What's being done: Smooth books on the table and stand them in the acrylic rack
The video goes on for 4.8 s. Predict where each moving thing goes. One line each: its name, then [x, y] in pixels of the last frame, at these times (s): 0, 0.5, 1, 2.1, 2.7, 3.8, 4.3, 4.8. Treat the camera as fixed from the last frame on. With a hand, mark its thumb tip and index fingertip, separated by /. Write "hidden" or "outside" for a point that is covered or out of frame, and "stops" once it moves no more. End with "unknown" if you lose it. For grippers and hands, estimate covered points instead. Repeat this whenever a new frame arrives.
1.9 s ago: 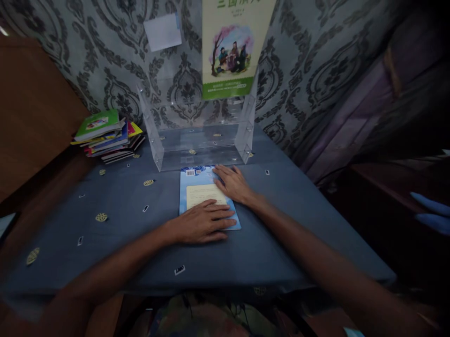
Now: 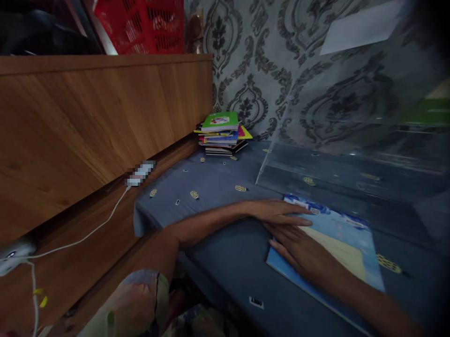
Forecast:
blue fairy-tale book: [327, 251] [330, 257] [329, 253] [321, 253] [326, 266] outside [392, 245] [377, 255]
left hand: [307, 224]/[312, 214] [303, 226]/[308, 216] [303, 233]/[310, 220] [306, 232]/[304, 208] [304, 241]/[304, 218] [290, 311]/[310, 279] [301, 194]/[320, 210] unknown
right hand: [268, 241]/[259, 223] [261, 272]/[247, 246] [275, 273]/[261, 244] [347, 236]/[341, 219] [344, 303]/[339, 261] outside outside outside/[411, 239]

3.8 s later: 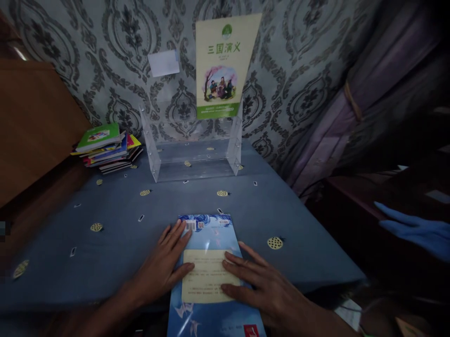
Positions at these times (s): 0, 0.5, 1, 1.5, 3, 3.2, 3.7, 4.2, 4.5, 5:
blue fairy-tale book: [210, 274] [203, 187] [204, 195] [206, 185] [226, 49] [221, 52] [217, 58] [218, 66] [217, 72] [218, 74]
left hand: [189, 261]/[193, 230] [164, 181]/[184, 183] unknown
right hand: [238, 309]/[219, 288] [231, 173]/[222, 182] [220, 170]/[212, 179] [226, 172]/[217, 170] [248, 45]/[244, 48] [244, 47]/[241, 54] [237, 50]/[239, 61] [239, 60]/[239, 71] [240, 69]/[237, 72] [244, 84]/[236, 75]

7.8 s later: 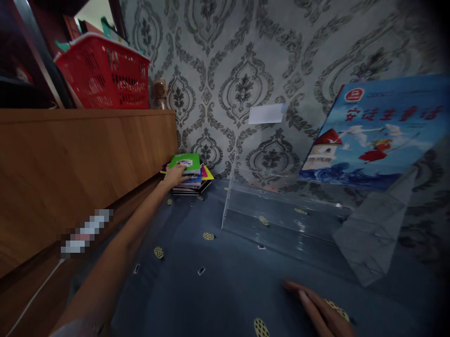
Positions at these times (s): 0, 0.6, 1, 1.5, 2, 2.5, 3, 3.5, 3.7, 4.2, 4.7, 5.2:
green Journey to the West book: [186, 163] [186, 163] [184, 173] [182, 189] [185, 244] [241, 321] [253, 313] [250, 310] [252, 309] [253, 312] [257, 316] [263, 321]

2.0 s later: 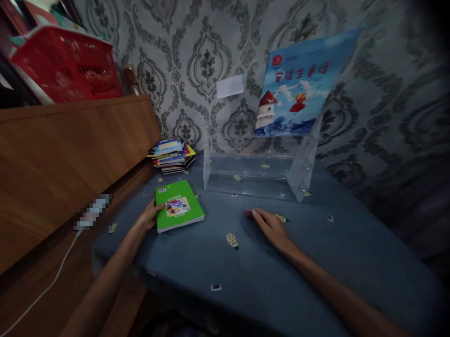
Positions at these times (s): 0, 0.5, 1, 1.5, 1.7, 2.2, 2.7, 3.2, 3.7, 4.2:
green Journey to the West book: [178, 205] [221, 237] [231, 235] [230, 234] [231, 233] [231, 235] [233, 235] [237, 237] stops
left hand: [166, 206]/[162, 198] [206, 228]/[204, 214] [218, 206]/[218, 202] [222, 202]/[222, 196] [224, 202]/[224, 197] [230, 208]/[231, 200] [257, 216]/[262, 206] [255, 212]/[262, 206] [234, 204]/[240, 199] [246, 222]/[249, 204]
right hand: [251, 211]/[244, 215] [256, 210]/[249, 209] [259, 210]/[253, 206] [262, 210]/[253, 204] [263, 207]/[255, 202] [265, 204]/[259, 198] [269, 203]/[263, 198] [273, 206]/[264, 200] [257, 217]/[250, 203] [261, 209]/[250, 200]

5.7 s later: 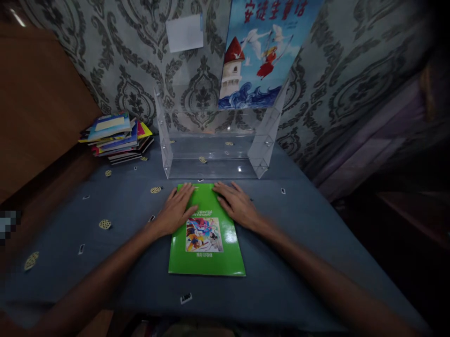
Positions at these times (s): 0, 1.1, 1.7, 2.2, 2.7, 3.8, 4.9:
green Journey to the West book: [205, 227] [206, 244] [205, 277] [203, 278] [215, 198] [213, 220] [214, 215]
left hand: [199, 208]/[197, 189] [196, 214]/[194, 197] [199, 240]/[198, 215] [195, 231]/[197, 214] [172, 206]/[184, 190] [192, 211]/[191, 199] [191, 193]/[191, 179]
right hand: [216, 198]/[207, 190] [212, 215]/[209, 196] outside/[233, 288] [236, 321]/[215, 299] [236, 210]/[228, 205] [231, 218]/[226, 204] [194, 192]/[188, 181]

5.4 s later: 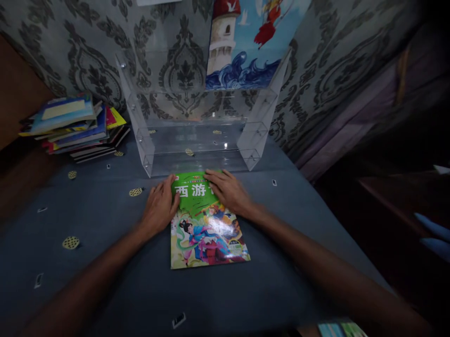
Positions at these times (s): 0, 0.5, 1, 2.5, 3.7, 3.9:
green Journey to the West book: [205, 218] [200, 224] [201, 233] [194, 228] [194, 233] [193, 230]
left hand: [177, 192]/[177, 176] [173, 200]/[174, 184] [187, 201]/[188, 190] [221, 226]/[227, 213] [240, 300]/[251, 284] [240, 301]/[248, 285]
right hand: [210, 185]/[200, 178] [212, 191]/[204, 184] [216, 190]/[207, 181] [218, 186]/[210, 178] [167, 215]/[156, 201] [184, 197]/[177, 183]

